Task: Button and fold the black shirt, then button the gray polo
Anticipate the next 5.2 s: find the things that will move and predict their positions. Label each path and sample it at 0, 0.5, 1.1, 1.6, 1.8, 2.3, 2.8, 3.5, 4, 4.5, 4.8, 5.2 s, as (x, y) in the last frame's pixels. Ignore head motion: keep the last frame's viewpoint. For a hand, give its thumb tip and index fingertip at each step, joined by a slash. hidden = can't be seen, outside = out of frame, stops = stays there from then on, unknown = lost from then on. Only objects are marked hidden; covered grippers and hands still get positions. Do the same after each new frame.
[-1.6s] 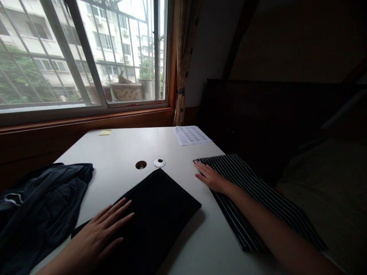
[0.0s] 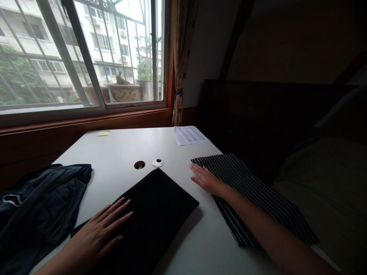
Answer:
right hand: (192, 177)/(189, 167) (207, 203)/(205, 186) (221, 200)/(221, 182) (234, 190)/(229, 182) (245, 189)/(241, 184) (236, 188)/(234, 175) (219, 215)/(215, 194) (230, 217)/(222, 198) (252, 208)/(245, 196) (240, 204)/(235, 192) (197, 200)/(192, 192) (174, 193)/(171, 192)

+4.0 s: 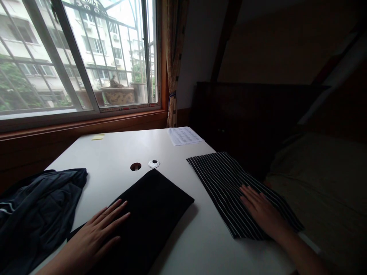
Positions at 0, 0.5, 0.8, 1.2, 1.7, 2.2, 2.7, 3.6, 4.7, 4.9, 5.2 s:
folded black shirt: (136, 222) (136, 222) (136, 222) (136, 222) (136, 222) (136, 222) (136, 222) (136, 222) (136, 225) (137, 224) (151, 224)
left hand: (119, 239)/(130, 215) (119, 238)/(131, 214) (118, 237)/(129, 215) (117, 237)/(129, 215) (117, 237)/(129, 215) (117, 237)/(129, 215) (117, 236)/(129, 215) (117, 237)/(128, 215) (107, 223)/(116, 204) (102, 220)/(110, 203) (107, 246)/(115, 230)
right hand: (243, 201)/(238, 191) (232, 198)/(227, 188) (192, 197)/(187, 190) (170, 192)/(168, 191) (170, 190)/(172, 192) (172, 189)/(173, 189) (171, 190)/(172, 192) (181, 173)/(179, 174) (181, 199)/(180, 188) (184, 197)/(181, 187) (185, 176)/(183, 169)

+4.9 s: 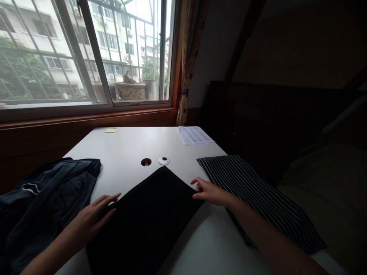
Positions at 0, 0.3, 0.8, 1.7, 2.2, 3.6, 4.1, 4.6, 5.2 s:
folded black shirt: (148, 218) (162, 220) (175, 218) (183, 219) (241, 195) (255, 193) (257, 197) (259, 197) (254, 200)
left hand: (116, 210)/(123, 195) (121, 236)/(127, 222) (132, 214)/(133, 216) (168, 228)/(164, 193) (226, 210)/(208, 169) (246, 204)/(231, 185) (240, 202)/(238, 193) (221, 181)/(216, 174) (206, 160)/(201, 156)
right hand: (195, 197)/(191, 187) (196, 176)/(193, 169) (194, 170)/(197, 164) (202, 215)/(205, 188) (254, 179)/(254, 155) (270, 184)/(264, 176) (277, 192)/(270, 185) unknown

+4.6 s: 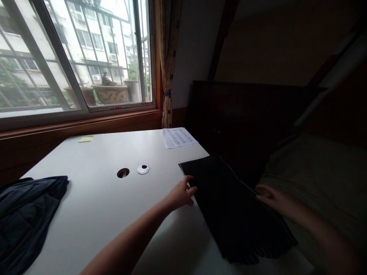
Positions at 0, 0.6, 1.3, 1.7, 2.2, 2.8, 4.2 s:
left hand: (198, 188)/(195, 180) (186, 164)/(182, 161) (197, 171)/(199, 162) (198, 176)/(196, 165) (186, 173)/(183, 163) (162, 193)/(163, 178) unknown

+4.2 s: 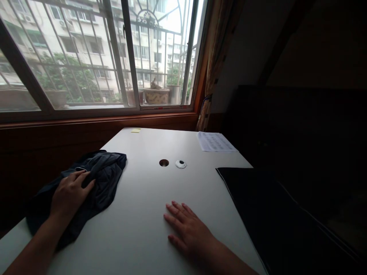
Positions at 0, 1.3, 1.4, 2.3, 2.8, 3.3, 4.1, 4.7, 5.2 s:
gray polo with white trim: hidden (166, 220) (169, 218) (176, 217) (175, 223) (172, 224) (171, 223) (164, 223) (163, 224)
right hand: (168, 239)/(162, 216) (194, 203)/(187, 193) (196, 201)/(190, 191) (198, 210)/(189, 199) (196, 218)/(188, 208) unknown

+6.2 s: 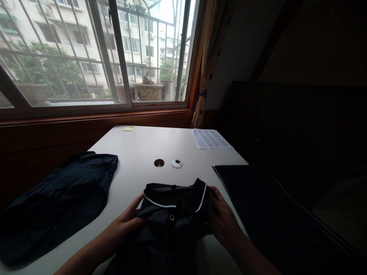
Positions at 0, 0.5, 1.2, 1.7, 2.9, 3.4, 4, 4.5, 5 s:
gray polo with white trim: (169, 233) (157, 227) (155, 221) (157, 225) (168, 204) (160, 193) (159, 195) (162, 191) (162, 190)
left hand: (143, 216)/(143, 192) (135, 210)/(132, 181) (119, 189)/(112, 170) (127, 197)/(128, 180) (127, 152)/(135, 144) (133, 237)/(138, 233) (115, 249)/(122, 243) (121, 229)/(128, 220) (113, 228)/(126, 213)
right hand: (208, 192)/(207, 192) (194, 203)/(196, 185) (210, 191)/(214, 191) (212, 188)/(213, 192) (233, 147)/(235, 145) (197, 234)/(193, 220) (219, 201)/(210, 200) (200, 234)/(198, 226) (217, 221)/(208, 220)

